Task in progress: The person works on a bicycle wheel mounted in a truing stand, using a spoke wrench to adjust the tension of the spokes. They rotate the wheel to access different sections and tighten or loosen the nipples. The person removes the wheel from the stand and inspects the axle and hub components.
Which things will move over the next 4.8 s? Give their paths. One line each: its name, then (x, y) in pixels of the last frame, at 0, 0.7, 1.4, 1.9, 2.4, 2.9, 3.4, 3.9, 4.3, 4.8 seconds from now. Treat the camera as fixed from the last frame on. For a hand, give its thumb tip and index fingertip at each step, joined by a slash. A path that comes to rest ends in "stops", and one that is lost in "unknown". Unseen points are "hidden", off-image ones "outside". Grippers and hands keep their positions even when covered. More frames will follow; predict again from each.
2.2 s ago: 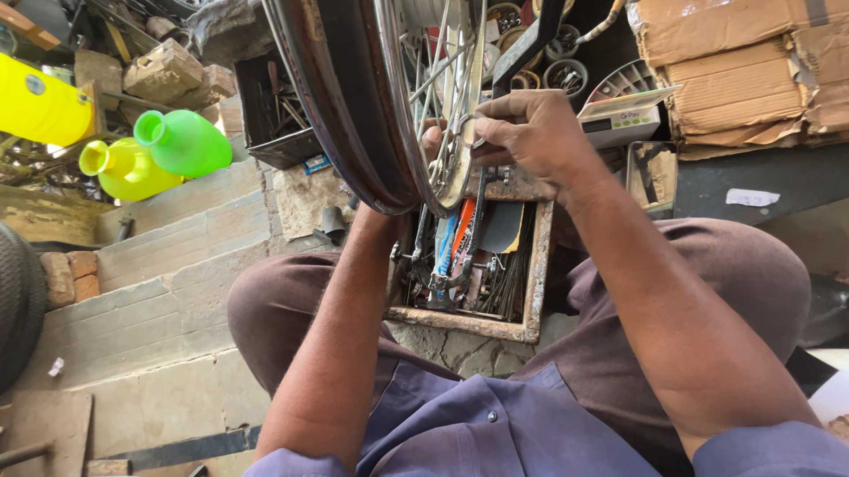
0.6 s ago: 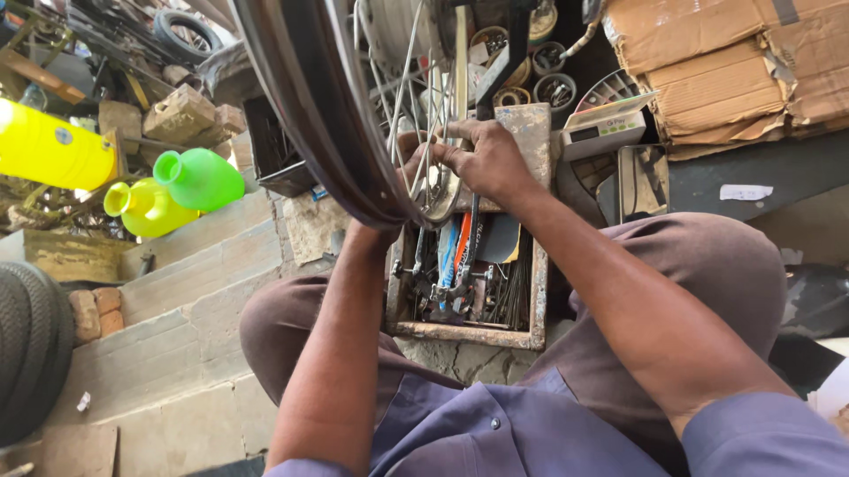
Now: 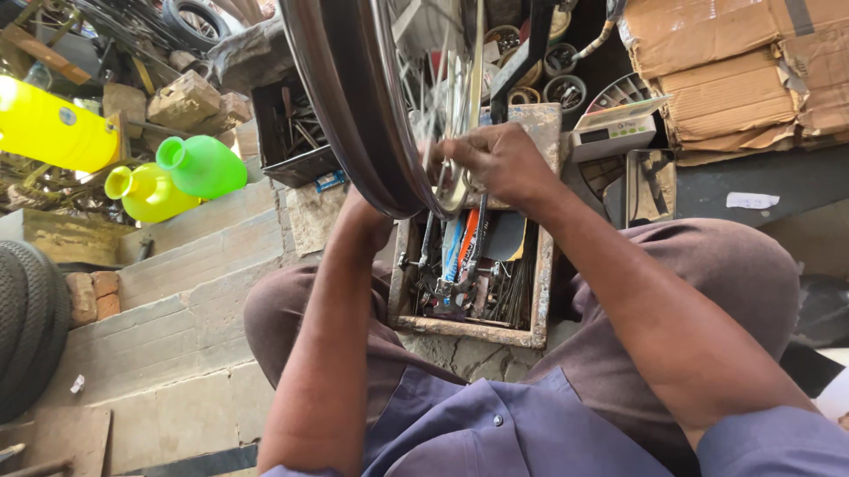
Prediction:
spoked metal wheel: (385, 86) (391, 102) (377, 31) (399, 77) (467, 9) outside outside outside (494, 15) (486, 25)
truing stand clamp screw with round knob: hidden hidden hidden hidden hidden (374, 7) (383, 13) (383, 18) (387, 23) (381, 26)
left hand: (424, 157)/(432, 155) (290, 51)/(294, 71) outside outside outside outside outside outside outside outside
right hand: (450, 140)/(452, 154) (529, 117)/(539, 113) (523, 135)/(536, 115) (559, 79)/(563, 66) (597, 21)/(583, 39) (532, 46)/(501, 52) outside/(482, 5) (543, 21)/(521, 37) (528, 30)/(512, 45) (521, 28)/(506, 44)

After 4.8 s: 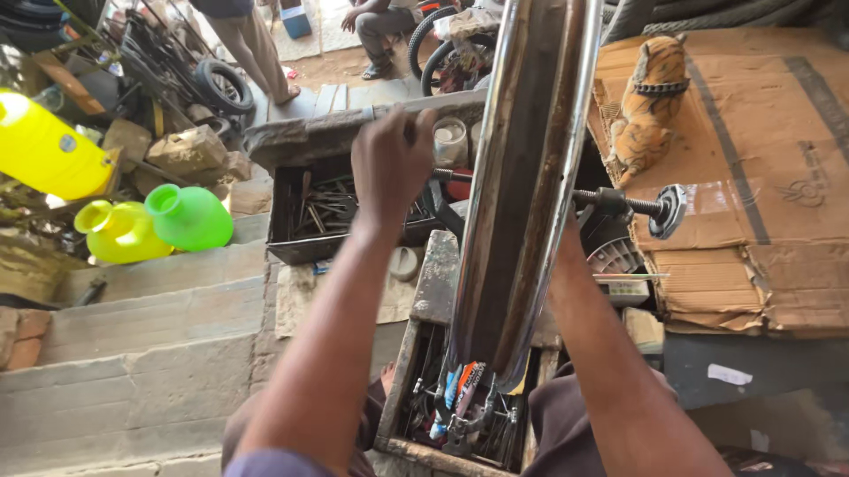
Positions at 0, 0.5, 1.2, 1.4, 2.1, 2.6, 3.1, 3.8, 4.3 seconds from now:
spoked metal wheel: (520, 186) (512, 185) (504, 182) (501, 189) (500, 185) (505, 186) (489, 179) (481, 181) (481, 180)
truing stand clamp screw with round knob: (440, 175) (435, 173) (433, 172) (434, 174) (433, 173) (430, 171) (394, 164) stops
left hand: (434, 123)/(416, 134) (427, 124)/(415, 134) (428, 121)/(411, 137) (435, 132)/(412, 146) (430, 120)/(415, 139) (443, 132)/(415, 148) (376, 126)/(382, 151) (384, 141)/(390, 148) (381, 141)/(387, 145)
right hand: (551, 197)/(534, 203) (545, 190)/(528, 199) (539, 181)/(519, 177) (543, 178)/(515, 179) (548, 179)/(522, 182) (544, 181)/(521, 182) (551, 173)/(518, 173) (544, 168)/(514, 165) (544, 170)/(516, 164)

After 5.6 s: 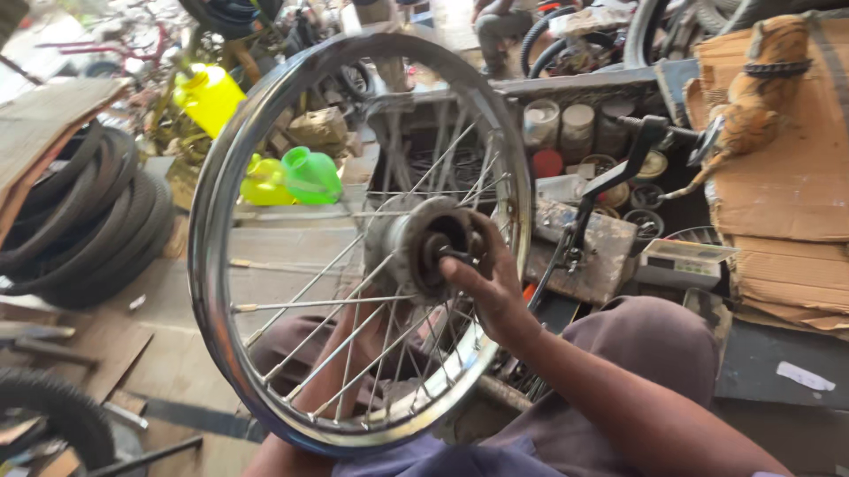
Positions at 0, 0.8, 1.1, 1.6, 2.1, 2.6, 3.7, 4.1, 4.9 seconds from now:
spoked metal wheel: (371, 241) (339, 303) (392, 288) (441, 295) (439, 288) (458, 274) (452, 267) stops
threaded axle rod: (455, 254) (406, 301) (445, 290) hidden hidden hidden (483, 284) stops
left hand: (385, 325)/(398, 295) (369, 356)/(368, 328) (380, 309)/(391, 297) (403, 286)/(418, 289) (407, 290)/(418, 284) (422, 268)/(429, 275) (422, 254)/(431, 246) stops
right hand: (451, 269)/(455, 217) (423, 296)/(403, 277) (451, 285)/(427, 286) (462, 306)/(458, 317) (454, 321)/(457, 328) (470, 289)/(474, 298) (466, 293)/(468, 281) stops

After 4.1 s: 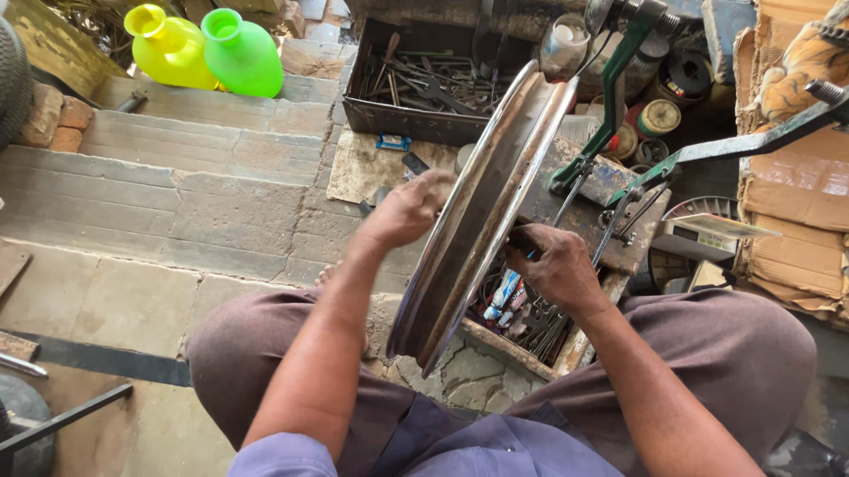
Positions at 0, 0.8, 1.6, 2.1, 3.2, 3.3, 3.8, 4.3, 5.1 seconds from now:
threaded axle rod: (520, 240) (520, 240) (519, 238) (517, 237) hidden hidden hidden (444, 212) (448, 213)
right hand: (507, 251)/(509, 237) (506, 250)/(508, 237) (507, 250)/(508, 237) (508, 249)/(509, 235) (512, 238)/(507, 234) stops

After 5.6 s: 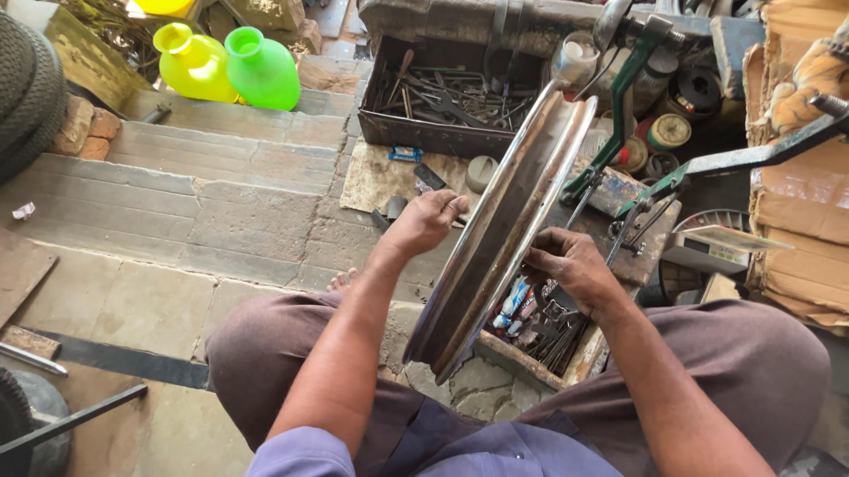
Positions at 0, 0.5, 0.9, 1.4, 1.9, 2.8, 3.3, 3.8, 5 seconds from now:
spoked metal wheel: (501, 228) (505, 229) (506, 230) (506, 230) (503, 235) (513, 234) (519, 239) (526, 236) (530, 238)
right hand: (526, 252)/(522, 248) (528, 254)/(524, 250) (527, 257)/(525, 254) (527, 258)/(525, 256) (528, 262)/(526, 257) (533, 261)/(530, 253) (535, 262)/(534, 257) (539, 267)/(541, 259) (554, 262)/(554, 256)

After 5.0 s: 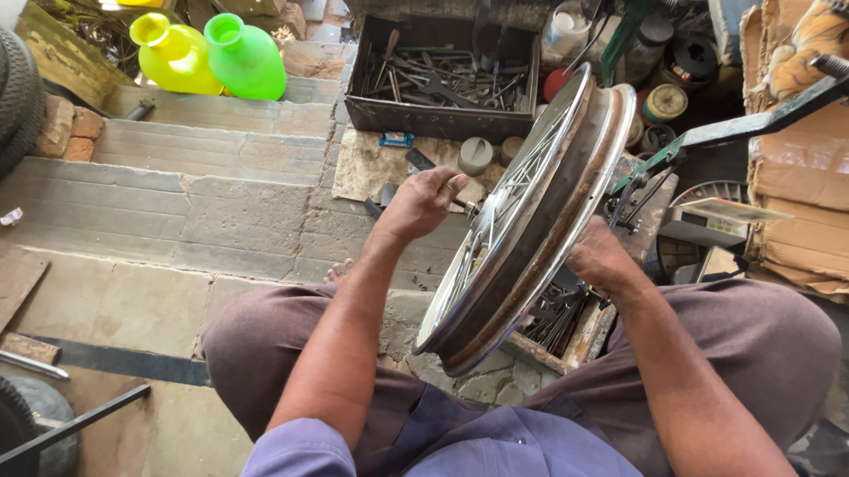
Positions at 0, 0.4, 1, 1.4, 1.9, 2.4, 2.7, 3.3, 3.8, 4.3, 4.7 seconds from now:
threaded axle rod: (466, 205) (471, 206) (460, 191) (409, 124) (503, 187) (526, 205) (537, 219) (527, 228) (525, 237) (531, 246) (536, 254)
small metal axle nut: hidden hidden hidden (674, 204) (592, 234) (616, 256) (623, 270) (610, 281) (621, 289) (631, 301) (635, 309)
left hand: (459, 185)/(468, 172) (455, 188)/(470, 174) (434, 166)/(442, 171) (349, 117)/(366, 116) (420, 141)/(444, 139) (446, 162)/(465, 164) (462, 168)/(471, 172) (461, 175)/(463, 182) (453, 192)/(470, 181) (458, 201)/(474, 187) (460, 211)/(478, 196)
right hand: (551, 242)/(550, 236) (550, 244)/(543, 236) (581, 226)/(579, 214) (670, 200)/(662, 184) (581, 250)/(595, 208) (588, 264)/(610, 232) (600, 273)/(618, 243) (587, 287)/(611, 258) (644, 327)/(619, 258) (638, 318)/(658, 249) (648, 316)/(652, 251)

